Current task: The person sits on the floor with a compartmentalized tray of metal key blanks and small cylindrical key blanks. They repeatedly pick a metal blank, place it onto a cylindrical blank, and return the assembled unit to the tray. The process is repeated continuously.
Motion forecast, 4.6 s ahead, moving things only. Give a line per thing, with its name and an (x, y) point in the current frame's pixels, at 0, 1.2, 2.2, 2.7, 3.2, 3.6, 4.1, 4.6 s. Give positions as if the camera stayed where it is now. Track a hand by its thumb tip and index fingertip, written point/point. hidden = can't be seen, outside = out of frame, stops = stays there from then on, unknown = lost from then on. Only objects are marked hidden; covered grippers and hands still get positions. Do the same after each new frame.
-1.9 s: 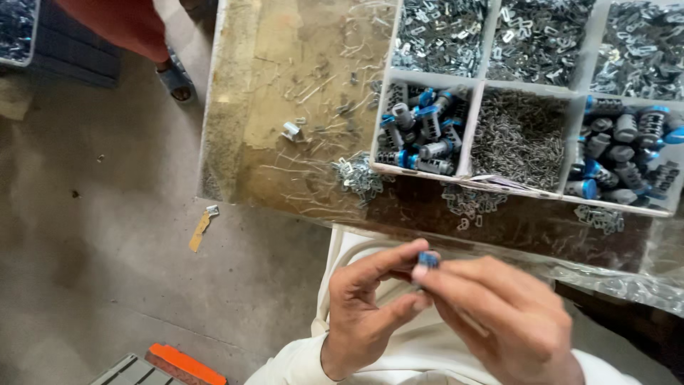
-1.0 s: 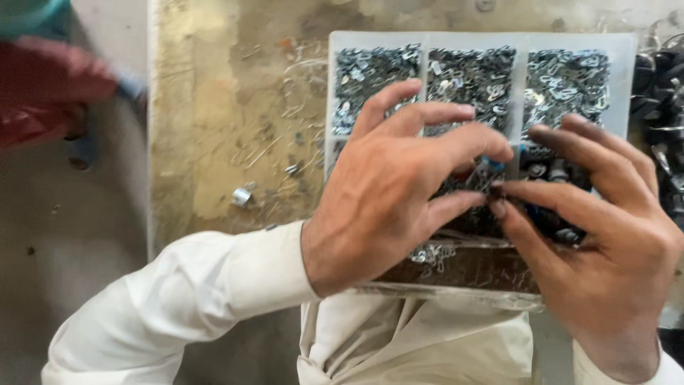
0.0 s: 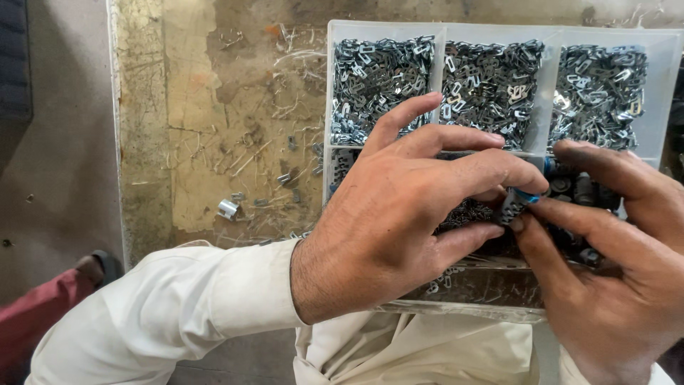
grey lock cylinder with blue cap: (516, 204) (506, 212) (514, 204) (511, 202) (514, 212) (514, 200) (517, 211) (512, 218)
left hand: (497, 242)/(538, 185) (495, 239)/(542, 192) (492, 236)/(541, 187) (494, 241)/(536, 180) (500, 252)/(529, 185) (495, 241)/(529, 171) (494, 244)/(533, 185) (493, 252)/(528, 201)
right hand: (522, 216)/(540, 201) (521, 225)/(539, 214) (519, 221)/(531, 205) (525, 225)/(539, 218) (544, 227)/(551, 225) (525, 217)/(530, 205) (537, 231)/(549, 223) (543, 220)/(547, 218)

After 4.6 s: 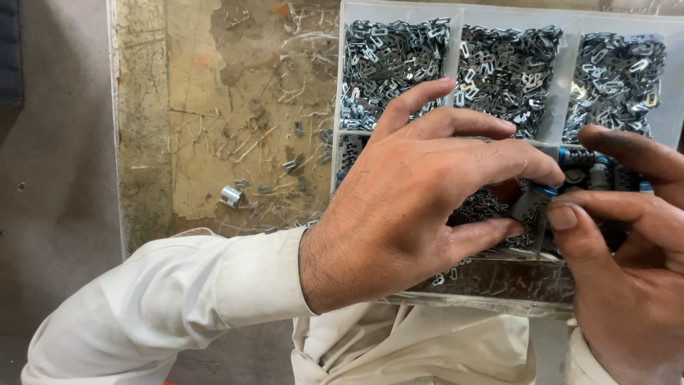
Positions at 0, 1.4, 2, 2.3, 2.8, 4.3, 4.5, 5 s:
grey lock cylinder with blue cap: (533, 200) (534, 198) (533, 197) (534, 200) (535, 181) (536, 199) (535, 199) (530, 197)
left hand: (509, 236)/(553, 182) (516, 234)/(555, 174) (518, 230)/(552, 167) (517, 235)/(554, 173) (516, 218)/(565, 153) (520, 235)/(554, 173) (521, 234)/(544, 174) (517, 235)/(544, 171)
right hand: (558, 205)/(563, 204) (549, 208)/(555, 212) (557, 211)/(559, 215) (545, 211)/(555, 215) (523, 212)/(540, 192) (540, 210)/(561, 205) (544, 214)/(566, 211) (552, 209)/(559, 206)

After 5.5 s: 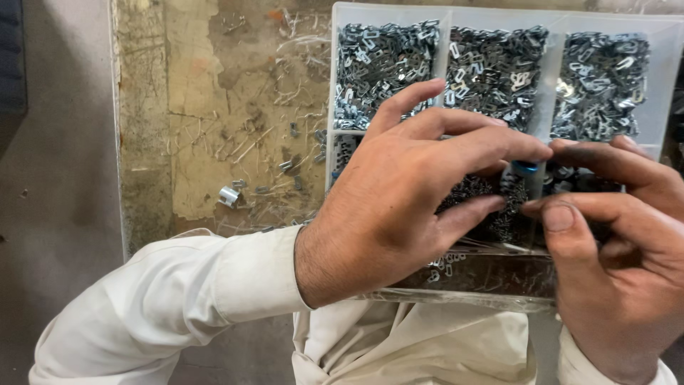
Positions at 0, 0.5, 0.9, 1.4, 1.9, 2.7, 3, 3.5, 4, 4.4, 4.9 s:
grey lock cylinder with blue cap: (519, 180) (577, 226) outside (496, 376) (502, 375) (500, 359) (498, 351) (492, 345) (494, 338) (489, 335) (491, 342)
black-headed keys on a ring: hidden hidden hidden outside (639, 232) stops
left hand: (496, 215)/(545, 153) (557, 250)/(606, 213) outside/(542, 383) outside/(492, 352) outside/(501, 352) outside/(501, 338) (502, 382)/(497, 331) (498, 372)/(493, 325) (500, 370)/(491, 314) (499, 365)/(488, 310) (493, 367)/(492, 318)
right hand: (549, 205)/(542, 206) outside outside outside (653, 257)/outside outside (584, 289)/(604, 270) (560, 288)/(577, 270) (547, 319)/(570, 313) (512, 333)/(531, 323) (501, 338)/(512, 329)

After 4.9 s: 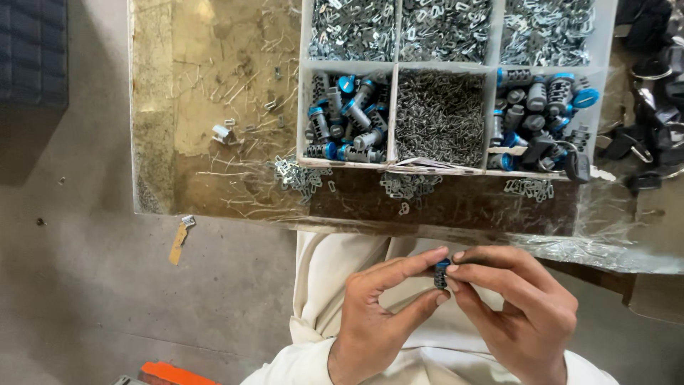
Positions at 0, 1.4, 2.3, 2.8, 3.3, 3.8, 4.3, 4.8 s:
grey lock cylinder with blue cap: (441, 274) (331, 249) (333, 249) (385, 262) (364, 260) (343, 251) (385, 260) (378, 257)
left hand: (444, 298)/(441, 251) (340, 272)/(328, 230) (342, 271)/(329, 228) (389, 290)/(385, 240) (368, 285)/(361, 238) (353, 272)/(338, 232) (391, 285)/(382, 238) (381, 281)/(373, 236)
right hand: (456, 277)/(462, 263) (335, 231)/(313, 193) (372, 248)/(368, 230) (414, 268)/(415, 253) (384, 258)/(371, 232) (381, 250)/(377, 230) (412, 264)/(413, 251) (396, 262)/(385, 239)

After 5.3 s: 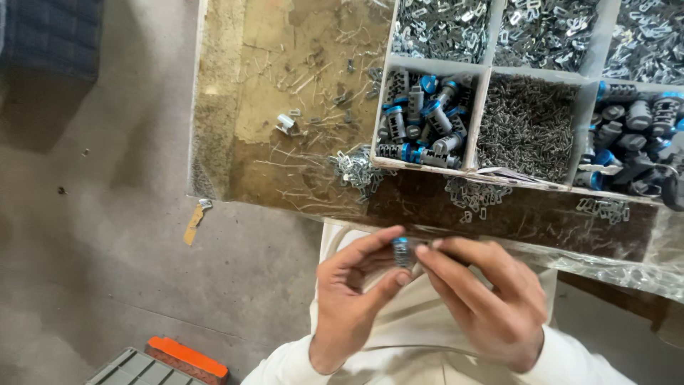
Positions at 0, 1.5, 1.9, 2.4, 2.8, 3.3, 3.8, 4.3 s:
grey lock cylinder with blue cap: (402, 252) (446, 264) (458, 271) (456, 272) (441, 266) (371, 241) (429, 261) (438, 265)
left hand: (406, 275)/(397, 230) (453, 291)/(444, 241) (466, 299)/(459, 248) (456, 295)/(457, 247) (440, 291)/(440, 241) (381, 263)/(366, 223) (431, 288)/(424, 239) (441, 289)/(436, 239)
right hand: (425, 265)/(421, 240) (503, 251)/(510, 238) (477, 276)/(487, 258) (470, 283)/(471, 269) (465, 280)/(459, 255) (402, 233)/(391, 205) (450, 268)/(459, 254) (455, 279)/(459, 262)

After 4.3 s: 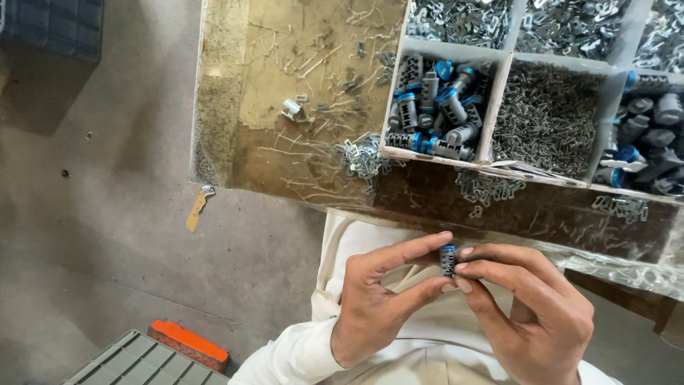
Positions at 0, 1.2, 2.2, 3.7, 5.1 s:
grey lock cylinder with blue cap: (448, 261) (449, 286) (464, 277) hidden hidden
black-headed keys on a ring: (663, 169) (663, 169) (523, 285) hidden hidden
grey lock cylinder with blue cap: hidden hidden hidden (451, 114) (571, 104)
left hand: (449, 286)/(446, 234) (449, 301)/(446, 274) (458, 287)/(464, 265) (437, 272)/(438, 243) (546, 135)/(598, 76)
right hand: (464, 276)/(470, 259) (648, 208)/outside (514, 283)/(523, 260) (470, 162)/(481, 130) (577, 140)/(599, 109)

